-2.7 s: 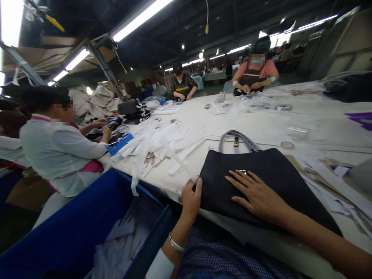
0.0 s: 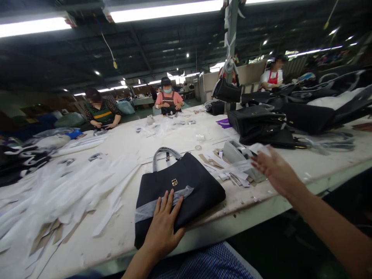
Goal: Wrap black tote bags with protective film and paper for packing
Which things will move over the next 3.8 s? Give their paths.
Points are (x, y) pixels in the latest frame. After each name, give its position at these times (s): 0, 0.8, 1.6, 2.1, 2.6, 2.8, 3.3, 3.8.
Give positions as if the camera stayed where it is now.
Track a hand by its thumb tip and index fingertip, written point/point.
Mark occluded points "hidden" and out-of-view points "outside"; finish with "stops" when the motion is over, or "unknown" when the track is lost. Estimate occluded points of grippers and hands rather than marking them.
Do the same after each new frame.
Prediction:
translucent protective film strip: (166, 202) (162, 205) (158, 204) (169, 194) (176, 193) stops
left hand: (179, 227)/(183, 197) (178, 227)/(182, 198) (180, 229)/(183, 198) (185, 229)/(184, 202) (153, 209)/(158, 205) (148, 201)/(138, 192) (136, 213)/(128, 197) (173, 218)/(166, 200)
right hand: (260, 153)/(262, 143) (214, 161)/(213, 159) (225, 144)/(221, 141) (169, 196)/(158, 188) (164, 205)/(159, 190) (164, 207)/(158, 192) (163, 221)/(153, 203) (172, 210)/(158, 207)

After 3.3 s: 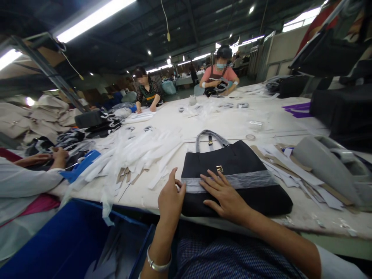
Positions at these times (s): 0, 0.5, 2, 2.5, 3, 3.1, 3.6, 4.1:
black tote bag: (231, 178) (228, 176) (221, 180) (219, 181) (221, 180) (223, 178) (215, 186) (210, 187)
translucent protective film strip: (230, 181) (228, 180) (220, 183) (219, 183) (221, 182) (220, 183) (214, 185) (211, 188)
left hand: (182, 184)/(176, 169) (216, 202)/(210, 183) (217, 204)/(209, 185) (217, 205)/(209, 185) (216, 203)/(209, 185) (216, 203)/(209, 185) (215, 203)/(206, 185) (214, 202)/(204, 185)
right hand: (206, 201)/(199, 182) (217, 195)/(203, 187) outside outside unknown

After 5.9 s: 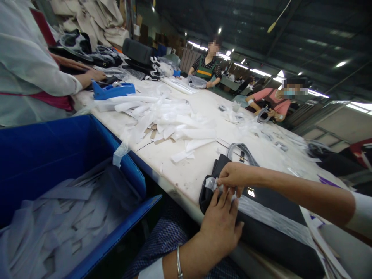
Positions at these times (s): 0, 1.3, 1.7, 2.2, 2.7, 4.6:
black tote bag: (262, 213) (279, 215) (278, 216) (282, 218) (301, 224) (288, 218)
translucent protective film strip: (262, 214) (273, 214) (271, 214) (273, 216) (291, 225) (278, 213)
left hand: (246, 224)/(238, 197) (247, 228)/(243, 204) (241, 223)/(238, 204) (239, 222)/(238, 205) (225, 209)/(234, 196) unknown
right hand: (215, 185)/(220, 189) (222, 188)/(223, 182) (220, 189)/(227, 184) (235, 197)/(240, 196) (229, 216)/(227, 192) outside

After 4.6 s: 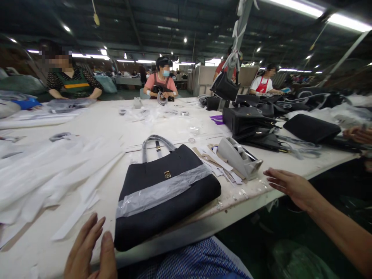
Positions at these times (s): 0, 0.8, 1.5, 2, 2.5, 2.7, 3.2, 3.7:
black tote bag: (167, 194) (167, 194) (167, 191) (170, 191) (173, 192) (174, 191) (173, 187) (179, 181)
translucent protective film strip: (166, 190) (166, 190) (169, 188) (167, 196) (169, 192) (170, 191) (175, 185) (179, 185)
right hand: (267, 169)/(264, 172) (158, 222)/(156, 222) (111, 215)/(130, 216) (114, 221)/(127, 221) (120, 217)/(131, 220) (124, 214)/(136, 216) (149, 196)/(152, 195) (176, 210)/(163, 196)

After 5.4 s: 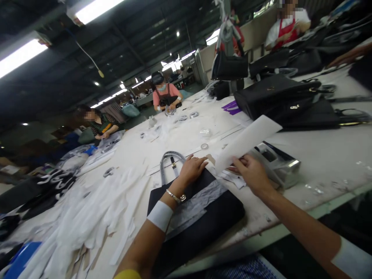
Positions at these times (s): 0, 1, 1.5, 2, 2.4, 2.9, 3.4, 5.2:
black tote bag: (195, 217) (204, 177) (201, 177) (201, 180) (200, 193) (192, 214) (190, 215) (192, 204)
white paper sheet: (247, 143) (202, 154) (200, 162) (199, 163) (203, 163) hidden hidden hidden
left hand: (207, 163)/(208, 159) (196, 159)/(197, 156) (191, 162)/(193, 152) (189, 154)/(184, 148) (195, 159)/(196, 151) (197, 157)/(200, 157) (196, 157)/(200, 157) (201, 158)/(205, 159)
right hand: (233, 157)/(230, 157) (204, 173)/(207, 164) (207, 179)/(207, 176) (201, 174)/(204, 166) (210, 179)/(212, 180) (235, 201)/(233, 203) (230, 203)/(232, 204) (222, 174)/(218, 174)

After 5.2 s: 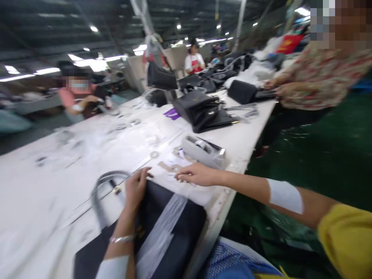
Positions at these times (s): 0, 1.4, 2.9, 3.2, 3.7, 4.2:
black tote bag: (151, 231) (149, 248) (158, 238) (158, 237) (157, 241) (159, 238)
white paper sheet: hidden hidden (173, 187) (165, 182) (160, 183) (161, 183)
left hand: (152, 170)/(156, 169) (173, 182)/(176, 178) (153, 176)/(152, 171) (139, 174)/(142, 170) (128, 175)/(132, 173) (147, 173)/(151, 168)
right hand: (177, 179)/(173, 180) (197, 202)/(194, 200) (192, 196)/(186, 189) (161, 178)/(160, 180) (159, 188)/(160, 184) (162, 196)/(164, 198)

